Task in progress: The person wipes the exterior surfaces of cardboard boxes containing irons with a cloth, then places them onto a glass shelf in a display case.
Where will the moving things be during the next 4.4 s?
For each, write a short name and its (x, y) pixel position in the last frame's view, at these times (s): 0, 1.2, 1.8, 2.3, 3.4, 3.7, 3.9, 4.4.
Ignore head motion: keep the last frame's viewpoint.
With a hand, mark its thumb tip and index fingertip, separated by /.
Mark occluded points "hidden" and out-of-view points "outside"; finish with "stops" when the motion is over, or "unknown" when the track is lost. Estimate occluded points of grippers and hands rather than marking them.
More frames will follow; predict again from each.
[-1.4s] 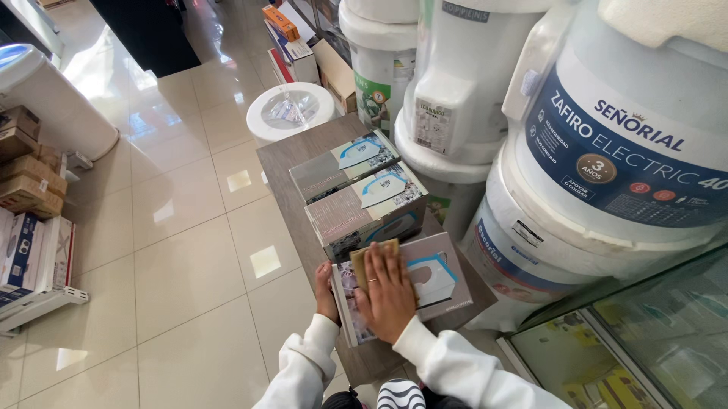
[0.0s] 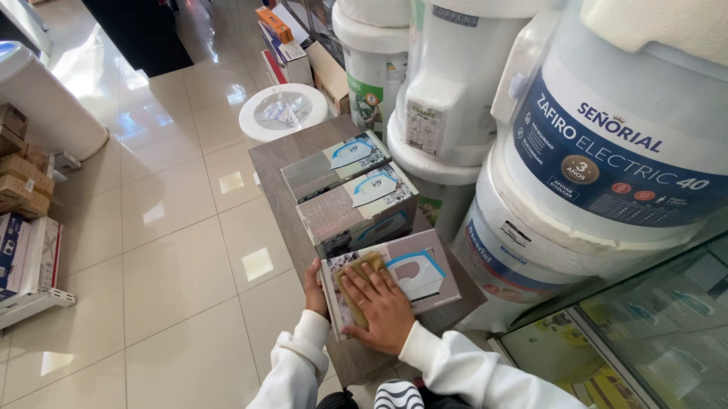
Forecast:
tan cleaning cloth: (359, 284) (343, 299) (448, 258) (462, 286) (447, 288) (428, 271) (395, 269) (433, 274)
iron box with floral print: (392, 282) (393, 284) (386, 290) (392, 300) (396, 285) (400, 292) (397, 294) (402, 291)
left hand: (319, 260)/(348, 263) (318, 262)/(344, 261) (319, 262)/(339, 269) (318, 272)/(324, 264) (415, 350)/(346, 265) (404, 353)/(356, 256) (403, 355)/(356, 258) (406, 350)/(358, 253)
right hand: (339, 330)/(341, 276) (325, 354)/(324, 294) (424, 273)/(450, 238) (451, 297)/(464, 305) (440, 313)/(438, 270) (416, 297)/(424, 250) (377, 305)/(378, 253) (418, 310)/(420, 259)

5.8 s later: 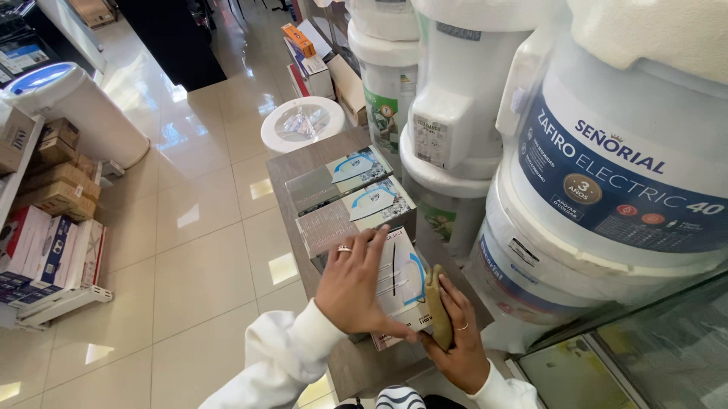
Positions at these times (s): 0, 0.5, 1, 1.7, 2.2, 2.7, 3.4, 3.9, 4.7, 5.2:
tan cleaning cloth: (438, 308) (447, 300) (467, 291) (432, 266) (327, 289) (416, 259) (323, 295) (387, 276) (449, 301) (447, 278)
iron box with floral print: (395, 286) (394, 289) (396, 300) (372, 290) (380, 284) (372, 287) (380, 284) (372, 289) (375, 294) (385, 285)
left hand: (417, 339)/(385, 228) (407, 345)/(418, 258) (367, 365)/(357, 296) (344, 356)/(306, 274) (346, 345)/(312, 278) (345, 349)/(311, 276) (343, 345)/(318, 279) (341, 351)/(304, 276) (338, 333)/(307, 273) (350, 306)/(326, 268)
right hand: (420, 331)/(440, 288) (452, 299)/(444, 296) (465, 287)/(460, 283) (419, 279)/(432, 247) (306, 321)/(307, 284) (399, 271)/(413, 243) (306, 332)/(301, 295) (372, 299)/(379, 265) (440, 269)/(429, 269) (432, 301)/(450, 250)

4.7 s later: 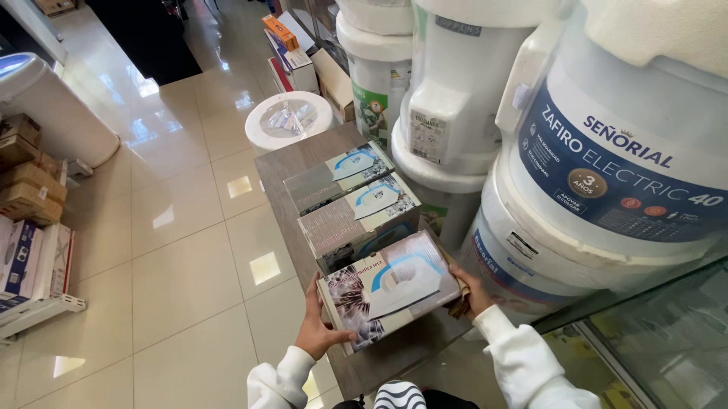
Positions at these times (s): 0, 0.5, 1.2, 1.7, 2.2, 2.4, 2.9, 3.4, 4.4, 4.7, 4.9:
tan cleaning cloth: (460, 295) (474, 273) (450, 287) (431, 270) (377, 300) (418, 295) (391, 272) (437, 294) (520, 287) (493, 281) (470, 231)
iron box with floral print: (388, 291) (406, 282) (413, 283) (399, 287) (402, 280) (394, 286) (408, 291) (411, 291) (427, 283) (406, 268) (386, 261)
left hand: (357, 333)/(318, 272) (368, 304)/(337, 266) (412, 349)/(356, 263) (407, 346)/(354, 262) (400, 347)/(348, 261) (399, 347)/(348, 262) (402, 348)/(363, 262) (408, 345)/(368, 260) (369, 388)/(331, 272) (359, 354)/(325, 259) (340, 308)/(306, 251)
right hand: (451, 264)/(437, 264) (461, 297)/(475, 245) (428, 315)/(445, 266) (417, 299)/(422, 251) (370, 343)/(357, 293) (414, 333)/(408, 281) (380, 308)/(368, 262) (406, 342)/(427, 273) (519, 271)/(508, 265) (495, 241)/(482, 237) (469, 229)/(463, 201)

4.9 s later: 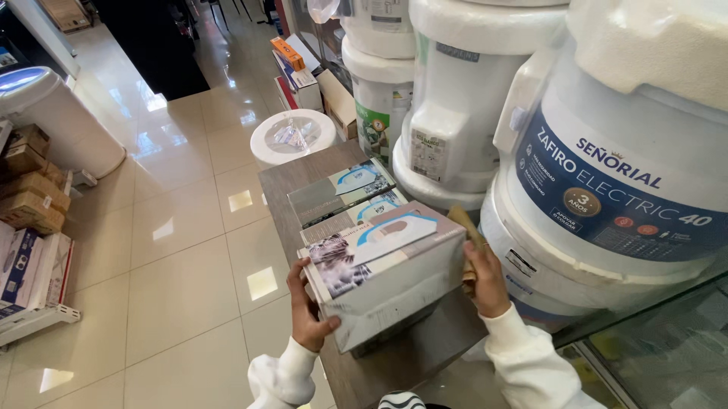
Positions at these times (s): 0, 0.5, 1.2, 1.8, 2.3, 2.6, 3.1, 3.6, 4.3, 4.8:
tan cleaning cloth: (468, 244) (423, 226) (368, 270) (433, 226) (342, 289) (400, 252) (422, 275) (440, 294) stops
iron box with floral print: (384, 273) (369, 261) (380, 258) (370, 264) (383, 257) (377, 266) (384, 269) (381, 271) (426, 308) outside
left hand: (339, 319)/(307, 261) (308, 283)/(306, 260) (305, 282)/(305, 259) (304, 285)/(304, 261) (302, 281)/(302, 260) (304, 284)/(306, 261) (308, 288)/(307, 262) (307, 289)/(306, 261) (340, 333)/(326, 268) (448, 383)/(457, 340)
right hand: (466, 243)/(460, 215) (401, 254)/(412, 213) (359, 307)/(349, 270) (406, 254)/(421, 213) (333, 330)/(318, 292) (386, 289)/(386, 250) (439, 276)/(446, 272) (467, 237)/(445, 239) (508, 294)/(490, 268) outside

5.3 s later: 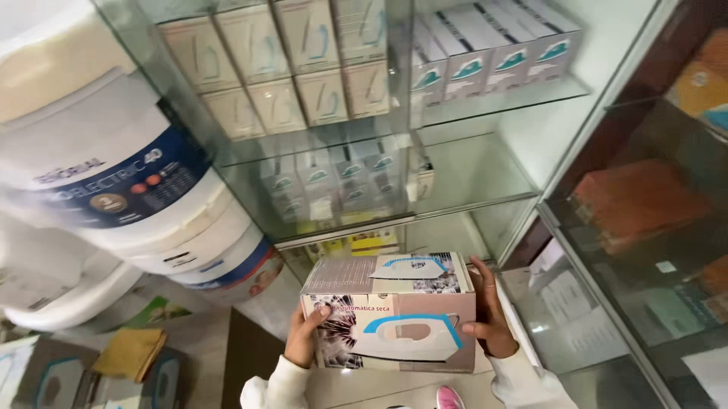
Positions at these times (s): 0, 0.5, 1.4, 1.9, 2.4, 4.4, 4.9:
iron box with floral print: (390, 315) (505, 263) (467, 169) (448, 158) (442, 156) hidden hidden
left hand: (326, 308)/(329, 291) (448, 240)/(428, 225) (446, 199)/(427, 194) (431, 190)/(408, 188) (438, 186)/(410, 187) (338, 392)/(335, 392) outside
right hand: (464, 323)/(471, 257) (551, 300)/(574, 253) (467, 198)/(491, 175) (440, 188)/(461, 170) (437, 178)/(449, 163) (365, 342)/(361, 332) (259, 387)/(250, 381)

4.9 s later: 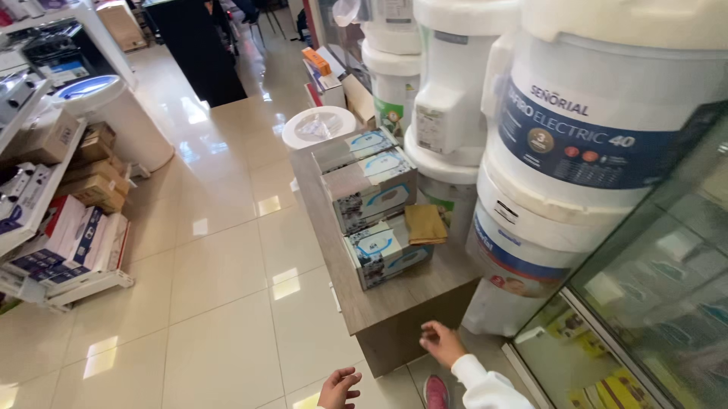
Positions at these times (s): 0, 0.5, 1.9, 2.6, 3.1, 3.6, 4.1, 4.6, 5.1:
tan cleaning cloth: (425, 224) (419, 237) (445, 178) (407, 200) (339, 210) (405, 189) (332, 201) (367, 208) (405, 181)
iron box with floral print: (371, 187) (371, 187) (381, 209) (385, 215) (388, 205) (377, 215) (390, 203) (386, 208) (377, 216)
left hand: (360, 372)/(357, 370) (331, 229)/(321, 228) (358, 241)/(327, 202) (363, 244)/(338, 208) (362, 242)/(343, 207) (361, 244)/(338, 208) (366, 240)/(338, 199) (361, 241)/(337, 207) (360, 242)/(337, 208)
right hand: (419, 341)/(420, 328) (411, 217)/(428, 196) (437, 181)/(446, 176) (355, 196)/(386, 180) (321, 233)/(321, 212) (394, 179)/(406, 167) (307, 213)/(326, 190) (356, 209)/(365, 188) (393, 185)/(400, 165)

